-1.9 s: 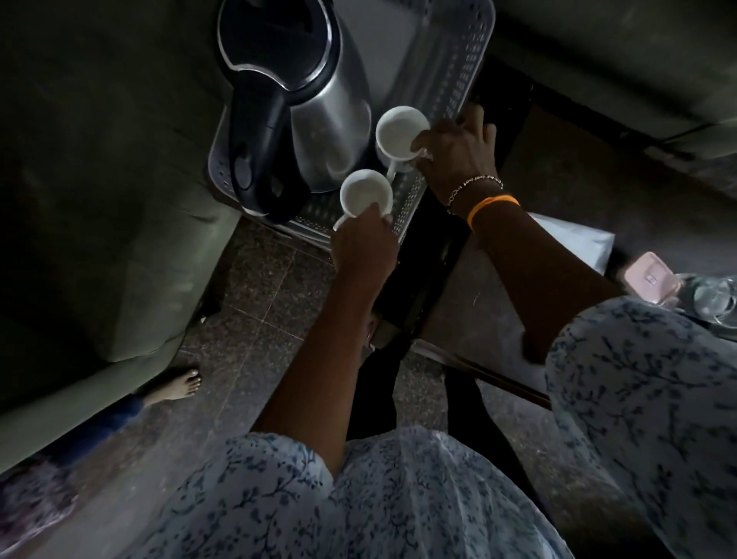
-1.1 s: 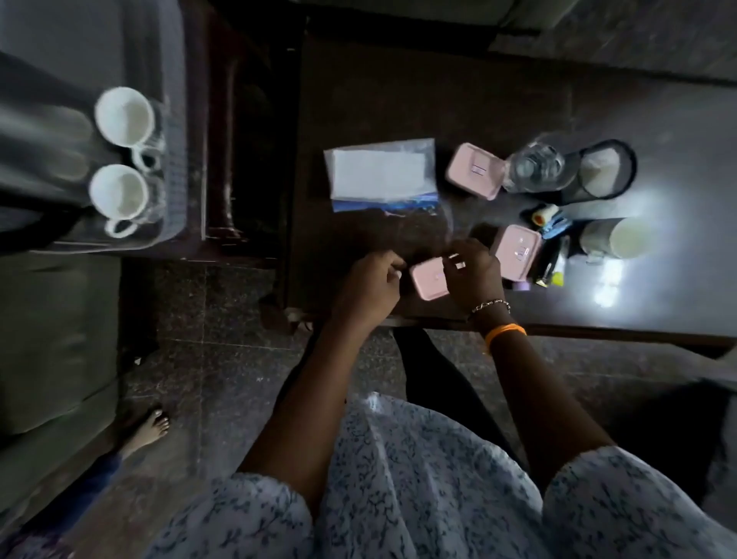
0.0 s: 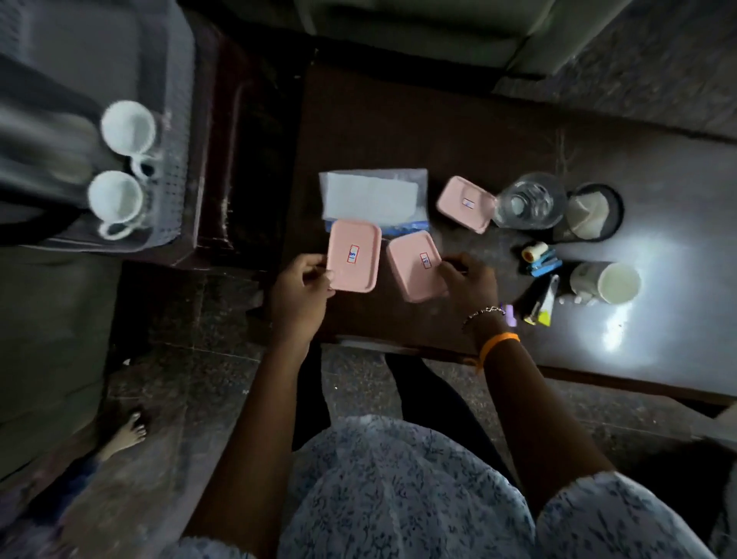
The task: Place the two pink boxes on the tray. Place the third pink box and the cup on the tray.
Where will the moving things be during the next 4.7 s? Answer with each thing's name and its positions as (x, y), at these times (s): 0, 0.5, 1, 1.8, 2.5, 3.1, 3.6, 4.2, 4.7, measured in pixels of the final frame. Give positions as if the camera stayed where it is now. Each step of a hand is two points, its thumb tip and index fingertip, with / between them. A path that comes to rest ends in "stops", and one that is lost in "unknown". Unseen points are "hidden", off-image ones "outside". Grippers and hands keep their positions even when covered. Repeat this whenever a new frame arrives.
pink lidded box: (354, 256) (120, 80) (137, 62) hidden hidden hidden hidden hidden hidden
pink lidded box: (417, 266) (232, 163) (186, 85) (119, 47) (132, 60) stops
pink lidded box: (466, 204) (466, 204) (466, 204) (466, 204) (466, 204) (465, 201) (467, 217) (277, 183) outside
large white mug: (607, 282) (607, 282) (607, 282) (607, 282) (607, 282) (591, 282) (592, 282) (397, 221) (228, 128)
left hand: (326, 271)/(322, 256) (93, 110)/(96, 93) (117, 86)/(119, 72) (88, 74)/(103, 57) (416, 241)/(429, 247) (476, 222)/(474, 232) (458, 239)/(467, 244) (259, 209)/(257, 220) outside
right hand: (441, 266)/(436, 260) (249, 161)/(244, 149) (188, 95)/(200, 90) (172, 100)/(175, 93) (483, 290)/(476, 281) (594, 291)/(595, 281) (605, 291)/(604, 290) (393, 235)/(399, 237) (209, 146)/(215, 145)

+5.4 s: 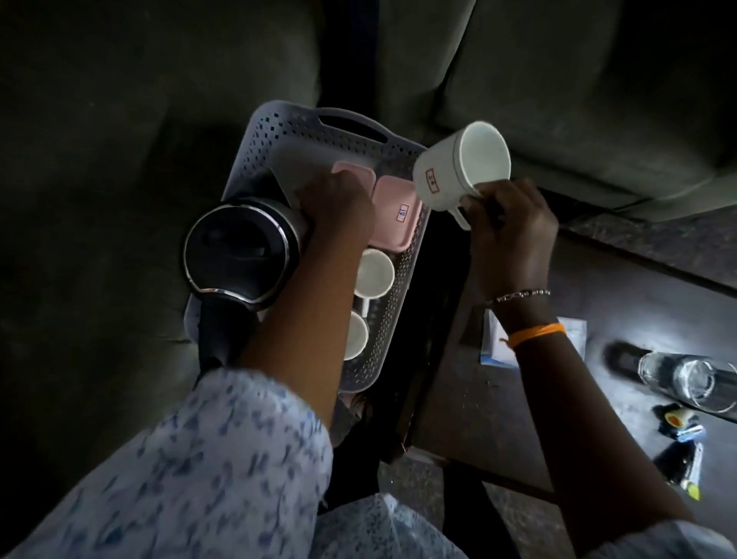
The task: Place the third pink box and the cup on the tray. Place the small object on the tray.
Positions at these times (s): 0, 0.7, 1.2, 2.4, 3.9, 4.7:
pink lidded box: (354, 179) (348, 200) stops
large white mug: (463, 168) (287, 156) (288, 164) stops
small purple object: hidden hidden hidden (650, 476) (378, 292) (384, 242)
metal stapler with yellow end: (692, 470) (692, 470) (692, 470) (688, 467) (440, 232) (406, 172)
left hand: (345, 190)/(336, 185) (367, 306)/(351, 265) (380, 299)/(378, 267) (681, 512)/(667, 490) (389, 306)/(394, 281) (383, 246)/(369, 232)
right hand: (471, 199)/(472, 200) (306, 167)/(303, 161) (404, 207)/(385, 202) (697, 506)/(687, 472) (445, 260)/(448, 223) (392, 212)/(379, 204)

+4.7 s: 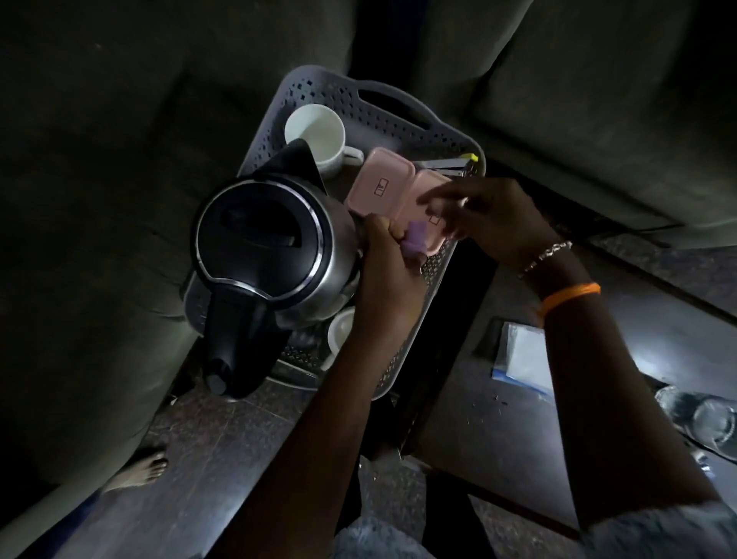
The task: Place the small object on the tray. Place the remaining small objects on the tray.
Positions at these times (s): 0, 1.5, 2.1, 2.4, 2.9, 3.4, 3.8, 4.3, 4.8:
small purple object: (413, 240) hidden hidden hidden hidden (354, 139) stops
small blue stapler: (695, 470) (695, 470) (682, 468) (655, 490) (641, 453) (489, 269) (424, 139) (376, 131) (376, 131)
small white and yellow bottle: (686, 455) (686, 455) (689, 449) (659, 448) (583, 411) (406, 288) (417, 263) (435, 224) (413, 156)
left hand: (417, 246)/(404, 228) (612, 445)/(628, 450) (681, 471)/(711, 455) (678, 465)/(671, 462) (600, 429)/(624, 433) (423, 300)/(437, 274) (431, 276)/(414, 256) (441, 230)/(429, 209) (452, 239)/(468, 230)
right hand: (433, 209)/(420, 198) (635, 472)/(626, 460) (681, 480)/(698, 463) (661, 500)/(673, 485) (670, 466)/(660, 451) (504, 284)/(501, 260) (442, 144)/(427, 115) (442, 215)/(434, 209) (511, 194)/(490, 173)

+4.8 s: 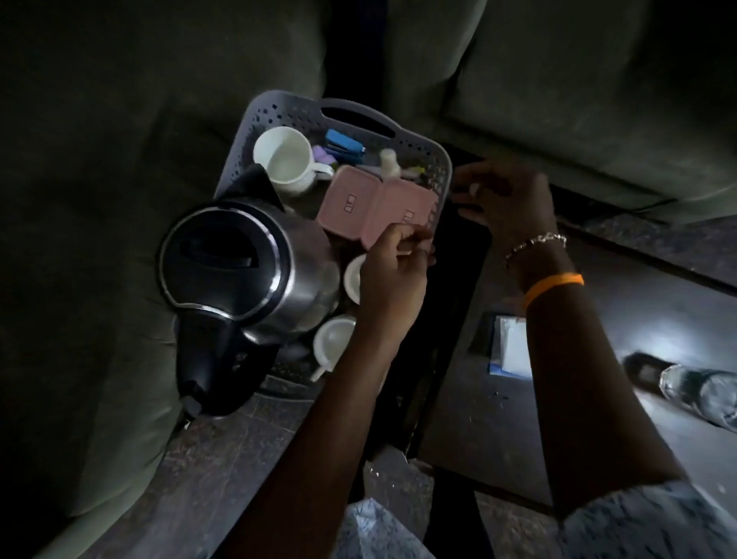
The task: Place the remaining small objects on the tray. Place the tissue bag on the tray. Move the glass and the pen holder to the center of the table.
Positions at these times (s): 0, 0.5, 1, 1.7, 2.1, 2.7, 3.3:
clear zip bag of tissues: (511, 347) (548, 354) (537, 355) (472, 261) (345, 173) (372, 192) hidden
left hand: (422, 244)/(434, 234) (526, 369)/(510, 357) (522, 360)/(521, 350) (402, 311)/(418, 315) (391, 300)/(398, 300) (476, 338)/(488, 332) outside/(711, 416)
right hand: (478, 194)/(455, 176) (579, 378)/(587, 361) (581, 379)/(581, 385) (525, 294)/(557, 291) (418, 223)/(415, 201) (532, 343)/(522, 328) outside

